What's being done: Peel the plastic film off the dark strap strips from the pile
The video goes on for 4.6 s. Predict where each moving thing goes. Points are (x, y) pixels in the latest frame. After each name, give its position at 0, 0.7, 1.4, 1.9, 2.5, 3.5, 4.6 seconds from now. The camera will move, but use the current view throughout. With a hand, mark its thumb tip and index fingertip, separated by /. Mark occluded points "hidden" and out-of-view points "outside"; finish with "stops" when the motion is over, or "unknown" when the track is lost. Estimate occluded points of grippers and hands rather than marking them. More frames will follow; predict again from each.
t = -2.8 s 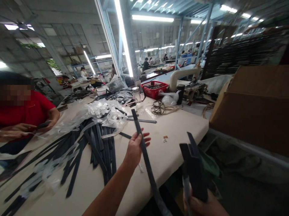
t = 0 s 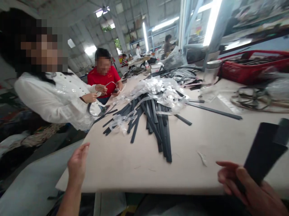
bundle of dark straps: (262, 156) (257, 163) (248, 161) (251, 156) (244, 141) (225, 138) (278, 189)
clear plastic film sleeve: hidden hidden (178, 107) (200, 117) (209, 151) (217, 157) (223, 136)
left hand: (88, 148)/(88, 144) (172, 113)/(169, 117) (175, 112)/(174, 110) (199, 126)/(193, 130) (206, 162)/(199, 165) (210, 164)/(204, 152) (222, 144)/(218, 146)
right hand: (234, 164)/(219, 164) (234, 167)/(211, 165) (227, 166)/(210, 165) (232, 159)/(211, 161) (226, 151)/(219, 159) (216, 158)/(218, 164) outside

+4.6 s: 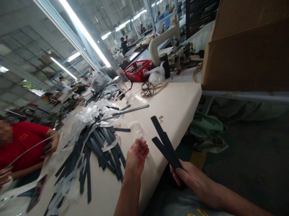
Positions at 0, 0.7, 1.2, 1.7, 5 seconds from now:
bundle of dark straps: (166, 144) (165, 148) (163, 149) (163, 148) hidden
dark strap strip: (164, 152) (161, 157) (159, 157) (159, 157) (171, 150)
clear plastic film sleeve: (137, 131) (138, 131) (137, 130) (139, 130) (148, 125)
left hand: (138, 138)/(140, 140) (140, 138)/(141, 142) (137, 138)/(140, 140) (140, 137)/(143, 140) (186, 159)/(191, 164)
right hand: (174, 166)/(176, 179) (171, 169)/(175, 179) (169, 170)/(174, 179) (168, 168)/(171, 176) unknown

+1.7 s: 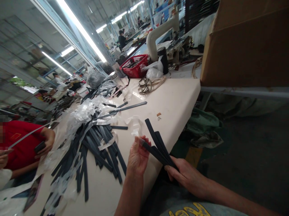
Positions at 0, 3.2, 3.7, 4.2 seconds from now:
bundle of dark straps: (160, 146) hidden hidden (240, 138)
dark strap strip: (156, 155) (169, 148) (175, 152) (177, 156)
clear plastic film sleeve: (136, 128) (145, 122) (146, 122) (149, 126)
left hand: (137, 135)/(141, 138) (184, 157)/(189, 161) (187, 157)/(193, 162) (176, 150)/(182, 155)

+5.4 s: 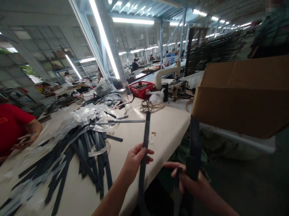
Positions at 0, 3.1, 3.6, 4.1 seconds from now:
left hand: (147, 147)/(149, 145) (104, 147)/(104, 141) unknown

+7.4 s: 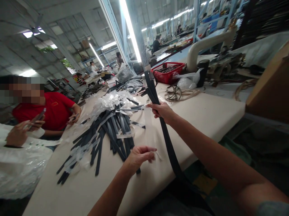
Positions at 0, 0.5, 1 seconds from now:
bundle of dark straps: (156, 102) (155, 117) hidden
clear plastic film sleeve: (149, 129) (136, 128) (140, 125)
left hand: (155, 152)/(156, 150) (139, 143)/(140, 146) (135, 137)/(138, 139)
right hand: (146, 105)/(147, 107) (151, 112)/(147, 122) unknown

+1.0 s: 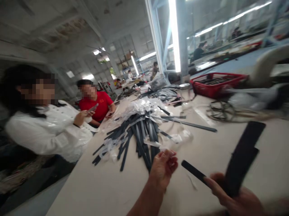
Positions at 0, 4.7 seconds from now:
left hand: (170, 151)/(172, 155) (208, 156)/(209, 153)

